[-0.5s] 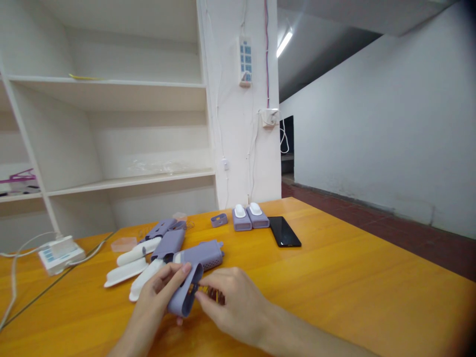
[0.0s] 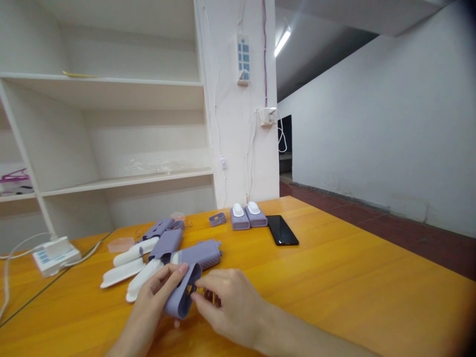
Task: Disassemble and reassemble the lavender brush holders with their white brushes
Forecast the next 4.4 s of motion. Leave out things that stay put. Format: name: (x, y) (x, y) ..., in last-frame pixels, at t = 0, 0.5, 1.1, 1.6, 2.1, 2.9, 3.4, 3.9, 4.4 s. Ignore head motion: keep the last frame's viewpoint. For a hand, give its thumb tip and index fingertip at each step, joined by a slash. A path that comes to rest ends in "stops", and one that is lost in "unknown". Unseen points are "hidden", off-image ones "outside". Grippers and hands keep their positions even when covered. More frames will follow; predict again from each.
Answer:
lavender end cap: (183, 291) (188, 297) (174, 299) (164, 276) (212, 292) outside stops
metal coil spring: (201, 293) (201, 298) (200, 298) (201, 259) (217, 249) hidden hidden hidden (197, 300)
lavender slotted plate: hidden hidden hidden hidden hidden (211, 246) (211, 223) (196, 266) (192, 265)
left hand: (193, 267)/(190, 273) (195, 273)/(190, 286) (192, 273)/(186, 284) (173, 259)/(173, 254) (215, 296)/(205, 271) (207, 244)/(206, 240) (210, 228)/(212, 231) (187, 289)/(196, 258) (172, 276)/(189, 259)
right hand: (196, 297)/(197, 302) (194, 303)/(196, 310) (192, 301)/(189, 307) (208, 260)/(210, 241) (207, 255)/(205, 256) (232, 227)/(226, 230) (216, 246)/(212, 246) (191, 279)/(192, 290) (195, 272)/(191, 246)

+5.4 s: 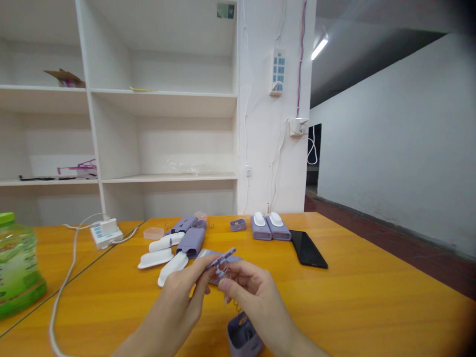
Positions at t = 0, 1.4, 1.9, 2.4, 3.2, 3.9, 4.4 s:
lavender end cap: (243, 337) (243, 337) (243, 337) (243, 337) (243, 337) (216, 323) (223, 311)
metal coil spring: (235, 300) hidden (233, 327) (232, 313) (232, 293) (220, 287) (223, 281)
lavender slotted plate: (221, 259) (216, 274) (211, 280) (206, 293) (215, 268) (218, 264) (219, 257)
left hand: (212, 271)/(224, 257) (209, 284)/(220, 275) (206, 286)/(210, 293) (206, 293)/(204, 306) (216, 274)/(222, 269) (199, 267)/(217, 261) (211, 282)/(214, 255)
right hand: (220, 278)/(213, 271) (220, 276)/(213, 291) (217, 285)/(215, 303) (216, 292)/(216, 305) (218, 292)/(225, 268) (214, 303)/(216, 296) (223, 283)/(220, 287)

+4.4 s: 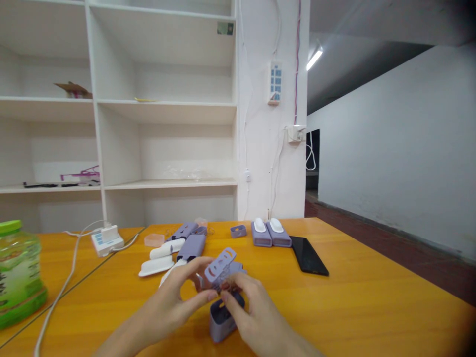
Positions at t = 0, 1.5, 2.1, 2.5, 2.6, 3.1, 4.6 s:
lavender end cap: (224, 318) (293, 301) (293, 301) (293, 301) (293, 301) (253, 297) (253, 306)
metal coil spring: (224, 289) (259, 276) (254, 279) (255, 285) (255, 285) hidden hidden
lavender slotted plate: (220, 265) (248, 277) (243, 280) hidden hidden hidden hidden
lavender brush holder body: (229, 274) (218, 276) (220, 278) (222, 284) (223, 283) (218, 303) (207, 300)
left hand: (212, 289)/(215, 263) (208, 292)/(217, 263) (209, 295)/(219, 265) (215, 305)/(220, 270) (222, 313)/(223, 269) (223, 320)/(239, 291) (241, 323)/(245, 294)
right hand: (224, 290)/(221, 295) (275, 277)/(264, 281) (265, 276)/(257, 280) (254, 262)/(251, 258) (259, 288)/(256, 260) (247, 330)/(244, 271) (249, 342)/(243, 270)

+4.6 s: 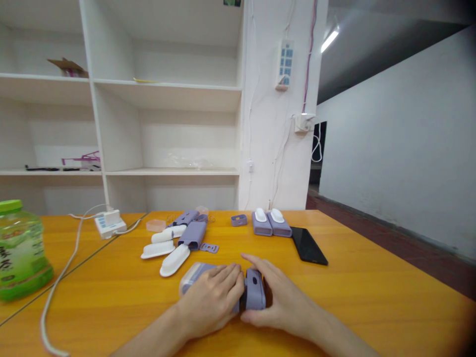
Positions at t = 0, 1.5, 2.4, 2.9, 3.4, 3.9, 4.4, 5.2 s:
lavender end cap: (254, 291) (254, 289) (258, 292) (253, 293) (252, 290) (253, 290) (260, 282) (257, 309)
lavender brush holder body: (208, 283) (206, 281) (225, 290) (223, 290) (222, 289) (224, 289) (229, 282) (232, 285)
left hand: (240, 305)/(246, 278) (239, 301)/(246, 278) (224, 322)/(227, 270) (221, 320)/(226, 271) (219, 319)/(224, 272) (221, 321)/(225, 273) (224, 320)/(230, 262) (220, 255)/(220, 264)
right hand: (248, 322)/(244, 256) (247, 317)/(246, 256) (257, 328)/(249, 270) (251, 333)/(246, 270) (251, 323)/(246, 269) (249, 323)/(245, 269) (259, 312)/(251, 264) (249, 275)/(259, 293)

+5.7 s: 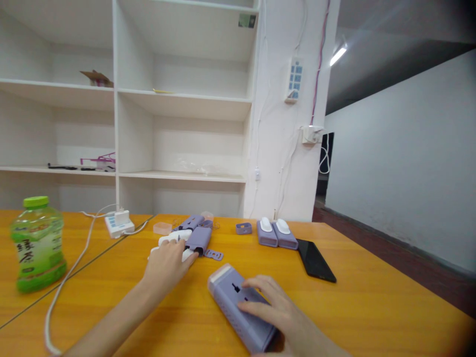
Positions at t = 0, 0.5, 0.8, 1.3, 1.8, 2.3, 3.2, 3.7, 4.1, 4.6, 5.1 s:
lavender end cap: (264, 338) (267, 334) (265, 343) (266, 341) (267, 347) (263, 351) outside outside (274, 311) (282, 304) (279, 306)
lavender brush holder body: (235, 302) (241, 304) (246, 323) (240, 313) (243, 322) (240, 324) (242, 337) (246, 339) (248, 301) stops
white brush: (186, 255) (217, 265) (251, 299) (249, 293) (246, 293) (244, 290) (246, 309) (252, 313) (249, 282) stops
left hand: (196, 253)/(189, 253) (222, 269)/(222, 264) (243, 305)/(250, 308) (229, 307)/(239, 277) (237, 295)/(242, 270) (233, 282)/(238, 264) (237, 297)/(243, 281) (242, 304)/(249, 286) (246, 304)/(246, 271) (244, 323)/(241, 269) (244, 327)/(241, 273)
right hand: outside/(239, 308) (250, 331)/(244, 293) (260, 311)/(253, 272) (251, 319)/(245, 288) (252, 314)/(247, 288) (249, 305)/(248, 282) (256, 323)/(250, 296) (256, 337)/(245, 296) (262, 295)/(253, 277) (262, 300)/(258, 273) (259, 292)/(255, 275)

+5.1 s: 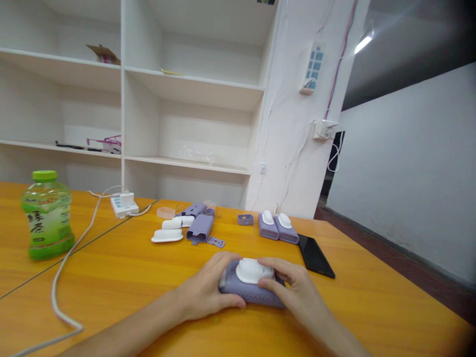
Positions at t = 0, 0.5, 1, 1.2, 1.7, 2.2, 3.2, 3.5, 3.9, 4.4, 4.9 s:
lavender end cap: (279, 295) (273, 291) (279, 290) (287, 302) (282, 293) (257, 287) (253, 228) stops
lavender brush holder body: (247, 287) (244, 285) (245, 283) (252, 287) (264, 267) (253, 262) (252, 221) stops
white brush: (254, 271) (249, 269) (252, 271) (256, 272) (267, 256) (254, 248) (252, 213) stops
lavender end cap: (245, 219) (245, 219) (245, 219) (245, 219) (245, 219) (224, 220) (229, 266) (230, 268) (241, 280) (241, 280) (252, 254)
left hand: (243, 310)/(242, 261) (242, 307)/(239, 255) (238, 305)/(239, 253) (235, 296)/(239, 250) (249, 231)/(250, 221) (228, 228)/(233, 227) (220, 275)/(231, 276) (221, 279)/(232, 278) (225, 268)/(233, 254) (195, 241)/(204, 230) (186, 238)/(197, 238)
right hand: (260, 280)/(257, 264) (254, 277)/(251, 261) (256, 296)/(253, 262) (276, 315)/(262, 263) (271, 307)/(268, 250) (249, 292)/(245, 252) (255, 234)/(264, 221) (258, 229)/(264, 219) (262, 228)/(267, 217) (243, 278)/(239, 262) (254, 264)/(248, 247)

